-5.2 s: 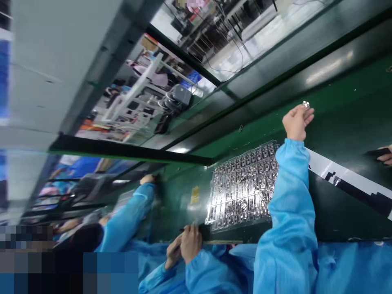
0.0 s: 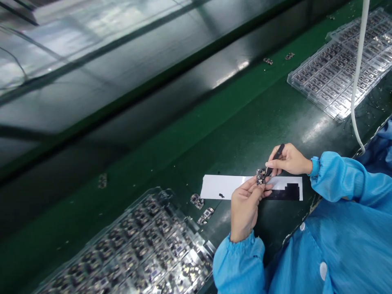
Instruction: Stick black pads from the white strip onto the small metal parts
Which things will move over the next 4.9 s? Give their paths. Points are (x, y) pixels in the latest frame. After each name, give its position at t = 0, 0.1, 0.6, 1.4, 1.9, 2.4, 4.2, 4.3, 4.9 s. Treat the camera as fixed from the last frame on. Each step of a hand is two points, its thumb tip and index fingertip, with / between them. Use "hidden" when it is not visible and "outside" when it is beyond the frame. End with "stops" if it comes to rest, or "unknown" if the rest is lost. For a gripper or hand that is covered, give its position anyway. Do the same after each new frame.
black tweezers: (275, 159) (275, 159) (276, 163) (284, 144) (284, 148) (299, 167) (295, 107) (294, 106) (283, 146)
small metal part: (261, 176) (261, 175) (259, 176) (120, 156) stops
small metal part: (268, 60) (268, 60) (268, 60) (268, 60) (268, 60) (268, 60) (217, 69) (225, 85) (266, 168)
left hand: (268, 182)/(265, 176) (267, 182)/(266, 177) (266, 181)/(264, 177) (158, 125)/(158, 126) (287, 207)/(289, 198) (292, 199)/(288, 187) (224, 74)/(226, 78) unknown
right hand: (263, 170)/(269, 164) (263, 170)/(270, 165) (267, 172)/(268, 171) (273, 150)/(275, 150) (276, 154)/(280, 152) (290, 177)/(294, 171) (287, 105)/(288, 111) (289, 103)/(289, 112) (274, 147)/(278, 147)

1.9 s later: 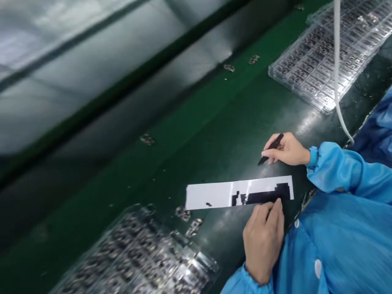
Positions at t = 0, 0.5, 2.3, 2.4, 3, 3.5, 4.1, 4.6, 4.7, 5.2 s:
black tweezers: (271, 149) (288, 167) (277, 104) (276, 103) (268, 147) (267, 154) (267, 153) (268, 152) (267, 152) (270, 135)
small metal part: (228, 68) (228, 68) (186, 51) (197, 72) (252, 172) (254, 172) (255, 170) (254, 171) (254, 171) (242, 170)
left hand: (279, 209)/(281, 200) (284, 200)/(280, 187) (197, 71)/(200, 75) unknown
right hand: (261, 156)/(267, 153) (278, 179)/(283, 171) (266, 102)/(271, 109) (268, 99)/(272, 109) (258, 150)/(264, 148) (255, 164)/(263, 158) (255, 164)/(262, 159) (257, 163)/(262, 158) (257, 163)/(262, 159) (258, 140)/(264, 140)

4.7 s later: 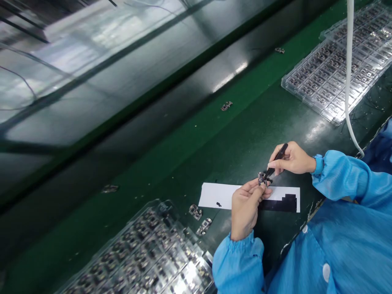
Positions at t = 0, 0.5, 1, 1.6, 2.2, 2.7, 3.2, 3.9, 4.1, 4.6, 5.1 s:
black tweezers: (276, 160) (279, 143) (277, 147) (296, 177) (295, 178) (295, 172) (279, 149) (278, 148) (278, 155) (278, 163) (277, 164)
small metal part: (263, 177) (252, 176) (136, 158) stops
small metal part: (226, 105) (226, 105) (226, 105) (226, 105) (226, 105) (226, 105) (182, 129) (251, 170) (265, 179) stops
left hand: (269, 183)/(266, 179) (254, 180)/(254, 176) (152, 148)/(141, 149) (292, 212)/(289, 198) (290, 210)/(286, 197) (290, 213)/(287, 198) (196, 140)/(192, 137) (257, 181)/(256, 179) (270, 184)/(267, 181) (271, 188)/(268, 180) (271, 188)/(268, 179)
right hand: (266, 170)/(271, 166) (268, 148)/(274, 147) (266, 149)/(270, 151) (288, 188)/(293, 180) (288, 190)/(291, 181) (287, 181)/(291, 176) (270, 151)/(275, 153) (272, 147)/(277, 149) (268, 157)/(275, 156) (267, 171)/(274, 165) (265, 174)/(272, 168)

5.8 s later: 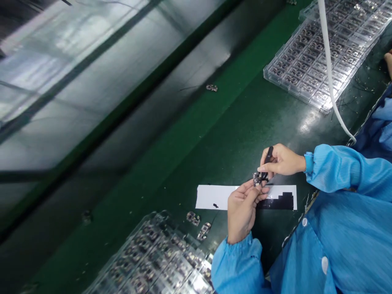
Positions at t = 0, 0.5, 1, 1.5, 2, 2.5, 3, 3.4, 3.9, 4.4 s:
black tweezers: (266, 162) (267, 164) (269, 149) (267, 153) (288, 156) (283, 162) (282, 163) (283, 164) (266, 141) (265, 132)
white strip with black pads: (246, 197) (246, 197) (227, 179) (227, 183) (243, 199) stops
small metal part: (257, 178) (256, 179) (176, 158) (120, 171) stops
left hand: (264, 184)/(261, 180) (263, 184)/(259, 179) (187, 166)/(186, 163) (245, 188)/(238, 175) (281, 212)/(270, 193) (285, 195)/(280, 183) (284, 194)/(281, 183) (283, 194)/(281, 182) (218, 163)/(215, 160) (168, 128)/(160, 130)
right hand: (254, 177)/(262, 169) (256, 178)/(262, 170) (259, 154)/(261, 154) (259, 157)/(260, 157) (280, 165)/(282, 160) (275, 174)/(280, 165) (274, 174)/(279, 167) (274, 174)/(280, 168) (259, 146)/(265, 145) (256, 134)/(263, 139)

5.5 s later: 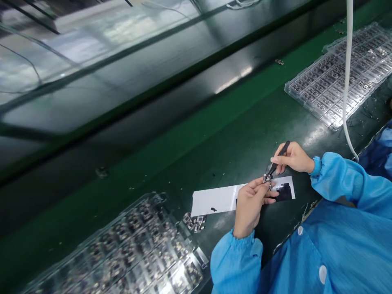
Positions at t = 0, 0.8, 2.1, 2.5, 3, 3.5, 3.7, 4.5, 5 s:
black tweezers: (278, 159) (277, 160) (278, 146) (290, 167) (289, 168) (289, 145) (286, 129) (288, 121) (294, 127)
small metal part: (267, 178) (268, 178) (170, 129) stops
small metal part: (279, 62) (279, 62) (279, 62) (279, 62) (279, 62) (279, 62) (279, 62) (234, 84) (271, 152)
left hand: (272, 183)/(270, 179) (272, 180)/(271, 180) (251, 186)/(250, 178) (284, 202)/(283, 189) (284, 201)/(282, 189) (276, 196)/(274, 185) (254, 138)/(249, 136) (225, 91)/(224, 92) (262, 174)/(258, 171)
right hand: (269, 162)/(275, 161) (268, 164)/(274, 162) (268, 151)/(275, 149) (282, 176)/(287, 169) (281, 177)/(285, 171) (281, 147)/(285, 146) (278, 130)/(282, 133) (281, 120)/(283, 126) (289, 126)/(290, 128)

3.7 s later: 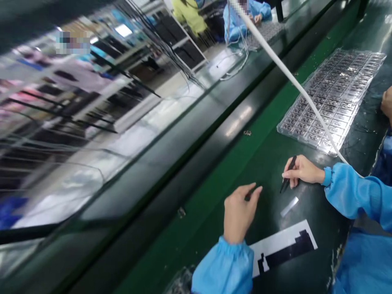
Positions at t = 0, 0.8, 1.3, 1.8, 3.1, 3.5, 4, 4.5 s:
black tweezers: (288, 174) (287, 167) (293, 173) (286, 206) (286, 208) (287, 207) (287, 183) (292, 192)
small metal part: (247, 132) (232, 153) (269, 235) (279, 238) (278, 240) (277, 240) (206, 203) (206, 208)
left hand: (262, 190)/(258, 187) (230, 149)/(230, 151) (277, 229)/(274, 222) (289, 230)/(288, 224) (286, 227)/(288, 228) (285, 227)/(288, 227) (212, 199)/(215, 196) (291, 248)/(289, 237)
right hand: (280, 180)/(286, 177) (280, 171)/(284, 171) (287, 177)/(291, 173) (278, 214)/(284, 206) (279, 219)/(284, 209) (280, 217)/(284, 208) (278, 190)/(284, 186) (284, 202)/(289, 195)

